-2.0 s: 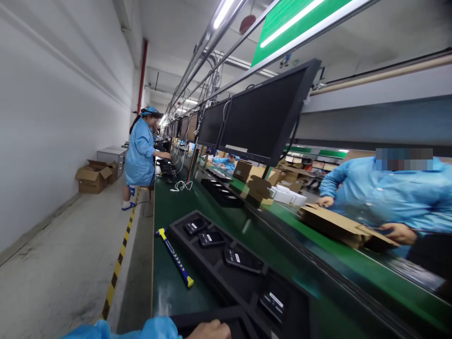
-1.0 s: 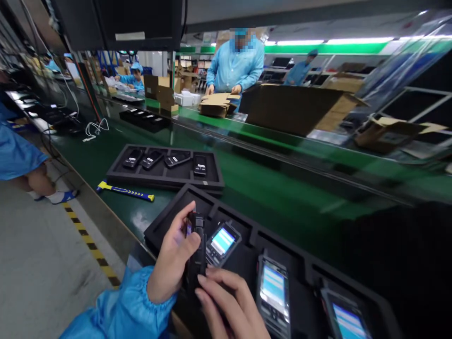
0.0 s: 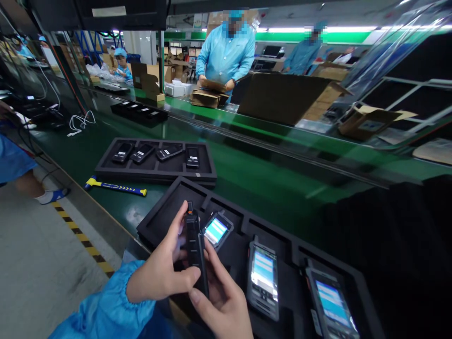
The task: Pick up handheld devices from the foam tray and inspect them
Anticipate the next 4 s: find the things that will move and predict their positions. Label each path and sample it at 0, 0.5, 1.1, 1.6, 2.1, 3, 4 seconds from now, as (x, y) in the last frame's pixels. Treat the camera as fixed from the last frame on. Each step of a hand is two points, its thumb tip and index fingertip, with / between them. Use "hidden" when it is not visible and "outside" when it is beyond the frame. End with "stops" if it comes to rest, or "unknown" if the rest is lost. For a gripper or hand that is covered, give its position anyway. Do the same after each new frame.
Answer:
black handheld device: (196, 254) (199, 269) (202, 253) (175, 214) stops
black handheld device: (216, 232) (216, 232) (216, 232) (216, 232) (224, 236) (214, 258) (227, 267)
left hand: (202, 267)/(186, 205) (199, 292)/(195, 224) (206, 260)/(191, 208) (201, 224)/(206, 201) (233, 243)/(233, 214) (218, 255)/(205, 213) (229, 298)/(218, 219)
right hand: (197, 286)/(206, 245) (197, 297)/(207, 254) (210, 278)/(210, 244) unknown

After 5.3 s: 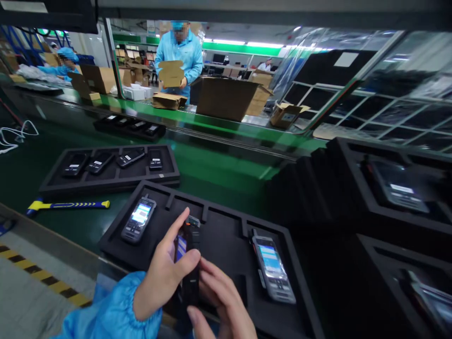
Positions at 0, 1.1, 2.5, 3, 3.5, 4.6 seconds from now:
black handheld device: (189, 261) (172, 269) (195, 267) (227, 256) (233, 254) (233, 254)
black handheld device: (273, 267) (273, 267) (273, 267) (273, 268) (225, 261) (184, 261)
left hand: (198, 246)/(186, 209) (172, 238)/(165, 210) (197, 274)/(192, 220) (239, 258)/(230, 220) unknown
right hand: (194, 302)/(202, 277) (189, 296)/(184, 272) (202, 297)/(198, 254) (272, 276)/(300, 260) (220, 295)/(253, 268) (198, 293)/(199, 260)

